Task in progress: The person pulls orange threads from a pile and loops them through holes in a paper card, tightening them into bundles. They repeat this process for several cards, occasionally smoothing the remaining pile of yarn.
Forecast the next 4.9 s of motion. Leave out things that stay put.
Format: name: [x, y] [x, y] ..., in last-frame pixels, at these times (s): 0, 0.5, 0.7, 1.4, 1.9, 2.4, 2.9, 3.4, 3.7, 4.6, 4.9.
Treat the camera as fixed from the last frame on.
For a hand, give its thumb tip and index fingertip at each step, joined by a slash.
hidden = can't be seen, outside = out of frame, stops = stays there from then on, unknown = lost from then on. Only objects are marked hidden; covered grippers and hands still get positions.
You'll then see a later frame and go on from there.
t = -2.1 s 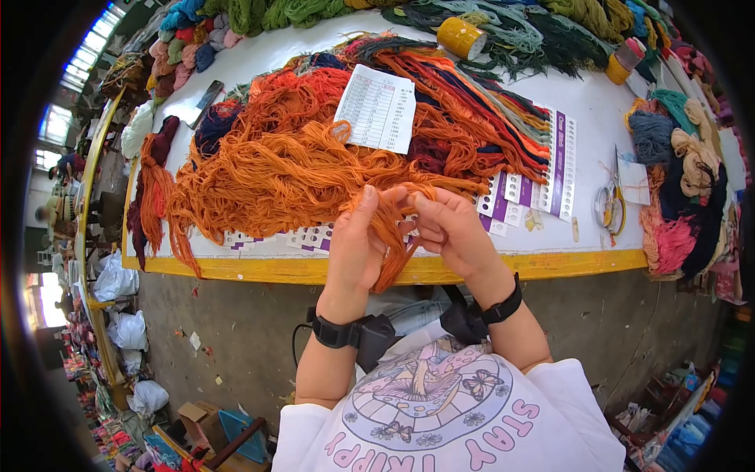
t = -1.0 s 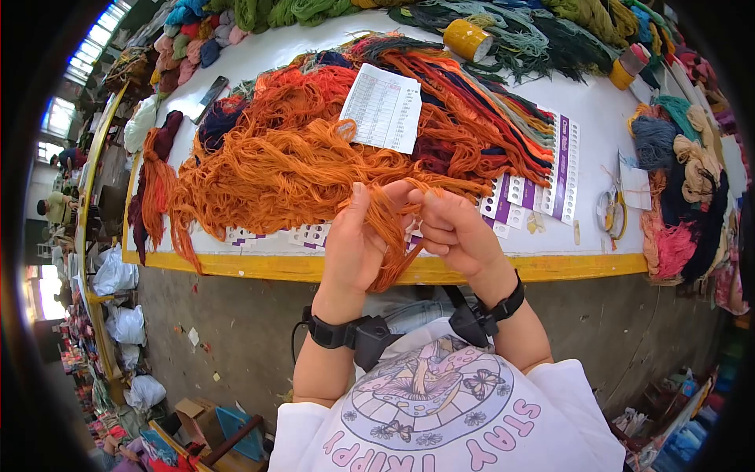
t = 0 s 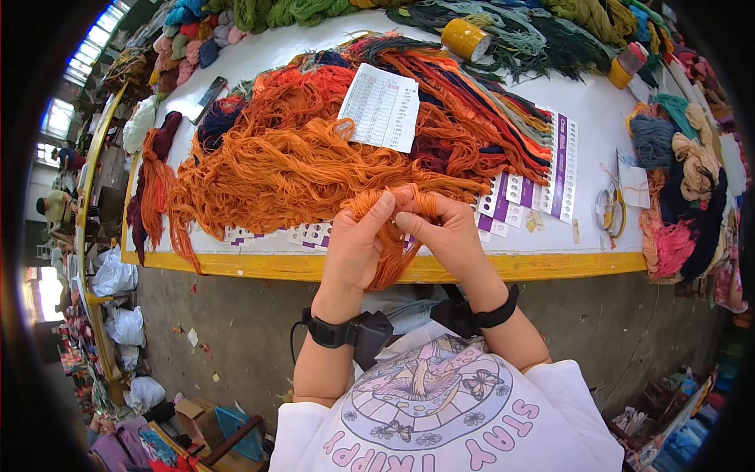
orange thread bundle: [389, 227] [392, 231] [391, 229] [390, 232] [391, 231] [391, 232] [392, 236] [390, 234] [402, 235] [325, 307] [268, 340]
orange thread bundle: hidden hidden hidden hidden hidden hidden hidden hidden hidden [573, 273] [620, 313]
left hand: [377, 191]/[402, 189] [369, 186]/[411, 188] [369, 190]/[401, 190] [384, 196]/[397, 197] [387, 194]/[400, 191] [364, 183]/[398, 189] [368, 184]/[407, 190] [368, 189]/[398, 190] [391, 195]/[412, 188] [180, 306]/[182, 306] [161, 329]/[165, 329]
right hand: [403, 212]/[399, 204] [403, 216]/[396, 209] [413, 210]/[401, 203] [420, 200]/[403, 198] [403, 216]/[402, 215] [410, 212]/[402, 206] [403, 221]/[401, 218] [427, 199]/[417, 202] [409, 208]/[408, 207] [711, 251]/[711, 261] [722, 313]/[720, 315]

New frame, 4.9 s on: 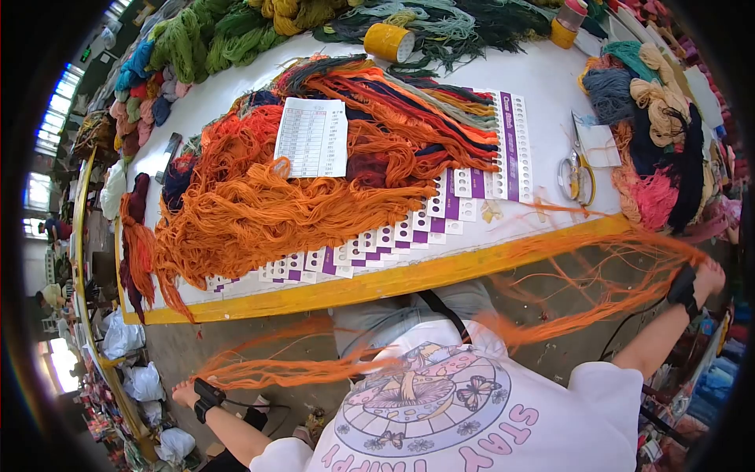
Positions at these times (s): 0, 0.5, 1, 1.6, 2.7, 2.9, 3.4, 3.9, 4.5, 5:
orange thread bundle: [271, 372] [342, 268] [419, 196] [413, 194] [413, 192] [407, 189] [382, 175] [388, 175] [435, 185] [372, 204]
orange thread bundle: [613, 277] [520, 187] [485, 179] [470, 170] [468, 172] [465, 174] [454, 183] [456, 181] [470, 186] [405, 159]
white and purple thread card: [438, 198] [438, 198] [438, 198] [470, 193] [471, 195] [470, 196] [470, 193] [470, 192] [481, 197] [480, 186]
left hand: [172, 380]/[175, 379] [386, 252]/[392, 247] [473, 177]/[471, 178] [456, 176]/[449, 178] [461, 176]/[459, 178] [457, 181]/[450, 182] [418, 181]/[415, 183] [433, 171]/[436, 180] [482, 196]/[474, 202] [345, 137]/[358, 125]
right hand: [723, 255]/[722, 257] [536, 180]/[523, 188] [483, 179]/[477, 175] [475, 171]/[472, 170] [478, 167]/[472, 178] [478, 165]/[471, 176] [472, 170]/[466, 178] [471, 168]/[465, 174] [469, 178]/[466, 169] [478, 167]/[477, 165]

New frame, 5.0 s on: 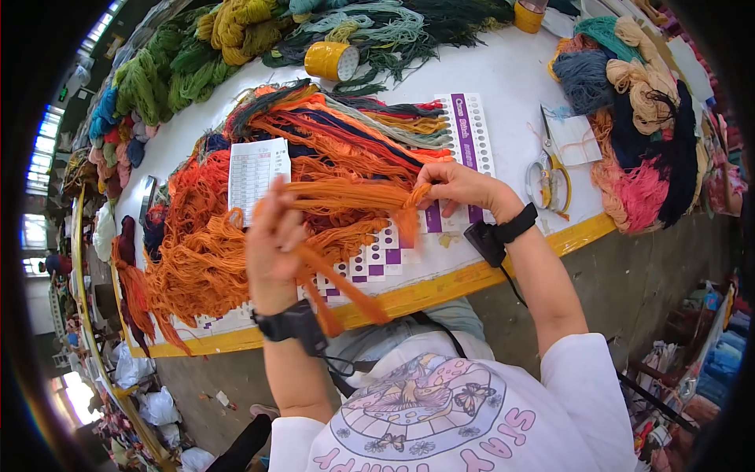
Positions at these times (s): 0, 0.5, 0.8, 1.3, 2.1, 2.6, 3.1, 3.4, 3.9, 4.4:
orange thread bundle: [309, 257] [341, 218] [347, 214] [351, 210] [202, 382] [264, 334] [261, 327] [264, 326] stops
orange thread bundle: [348, 195] [307, 210] [303, 205] [304, 204] [277, 201] stops
white and purple thread card: [429, 215] [425, 220] [417, 219] [426, 220] [394, 239] stops
left hand: [272, 197]/[286, 178] [373, 215]/[372, 199] [389, 213]/[391, 207] [390, 211]/[394, 207] [168, 379]/[168, 372] [240, 316]/[270, 288] [225, 305]/[266, 287] [228, 302]/[269, 283] stops
right hand: [425, 195]/[424, 191] [419, 209]/[422, 196] [417, 211]/[417, 201] [418, 204]/[420, 193] [346, 234]/[345, 221] [269, 324]/[268, 323] [273, 303]/[274, 305] [267, 315]/[267, 310] [274, 291]/[273, 296] [261, 316]/[264, 314]

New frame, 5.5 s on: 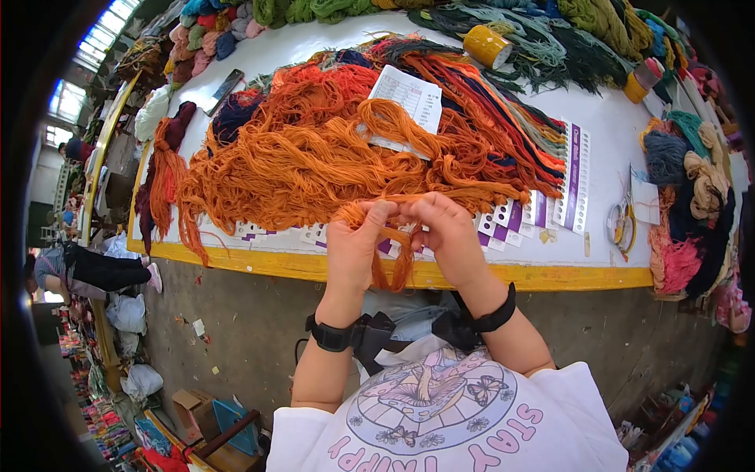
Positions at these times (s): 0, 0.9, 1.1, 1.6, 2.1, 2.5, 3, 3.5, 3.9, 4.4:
orange thread bundle: [395, 240] [401, 234] [407, 228] [405, 242] [405, 238] [402, 239] [403, 235] stops
left hand: [378, 203]/[391, 200] [365, 195]/[402, 187] [385, 206]/[405, 192] [377, 201]/[413, 201] [382, 205]/[412, 203] [387, 204]/[403, 200] [388, 202]/[401, 204] [380, 200]/[405, 197] [388, 206]/[401, 203] [390, 205]/[402, 202]
right hand: [423, 205]/[416, 209] [414, 204]/[409, 211] [404, 212]/[405, 218] [399, 226]/[395, 227] [406, 220]/[401, 222] [416, 211]/[400, 208] [408, 214]/[405, 211] [405, 221]/[398, 219] [413, 215]/[402, 209] [422, 210]/[406, 207]

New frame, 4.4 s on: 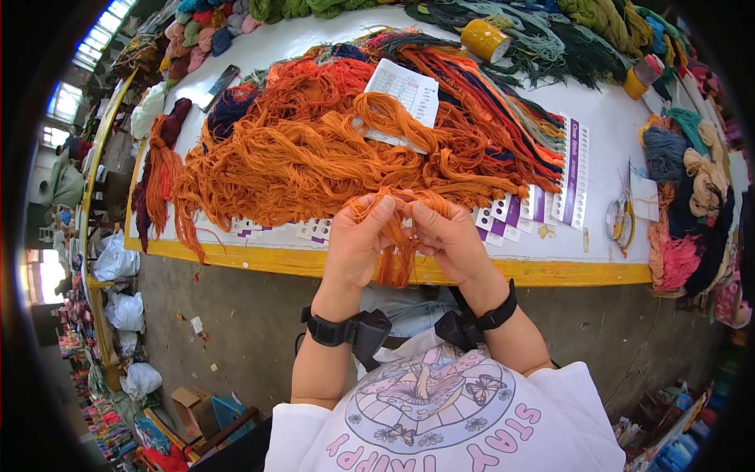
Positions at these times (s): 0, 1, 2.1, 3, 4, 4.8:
orange thread bundle: [398, 227] [402, 223] [405, 229] [411, 230] [417, 232] [418, 233]
left hand: [386, 199]/[398, 197] [382, 202]/[393, 200] [383, 197]/[401, 200] [371, 194]/[413, 200] [382, 204]/[412, 206] [372, 203]/[408, 203]
right hand: [419, 204]/[402, 202] [429, 200]/[418, 193] [404, 222]/[399, 213] [398, 223]/[399, 228] [405, 225]/[402, 227] [410, 226]/[407, 229]

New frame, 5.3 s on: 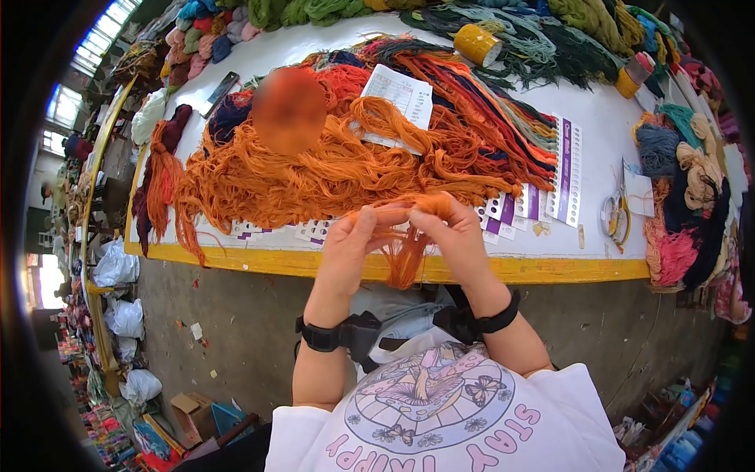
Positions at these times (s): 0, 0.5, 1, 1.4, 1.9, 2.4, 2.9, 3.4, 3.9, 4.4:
orange thread bundle: [408, 230] [488, 256] [531, 306] [651, 274] [576, 213] [567, 196] [567, 191] [566, 192] [562, 194] [559, 192]
white and purple thread card: [533, 203] [533, 203] [533, 203] [533, 203] [533, 203] [556, 207] [557, 207] [558, 209] [553, 210] [550, 211]
left hand: [364, 205]/[397, 213] [215, 274]/[218, 271] [190, 303]/[192, 295] [323, 250]/[326, 265] [571, 208]/[566, 208] [555, 194]/[547, 194] [558, 194]/[559, 195] [558, 193]/[554, 196] [538, 189]/[530, 188] [536, 190]/[527, 186]
right hand: [422, 209]/[415, 210] [635, 223]/[622, 215] [706, 304]/[707, 302] [635, 244]/[627, 244] [584, 207]/[572, 207] [567, 197]/[564, 195] [568, 194]/[566, 194] [571, 192]/[561, 197] stops

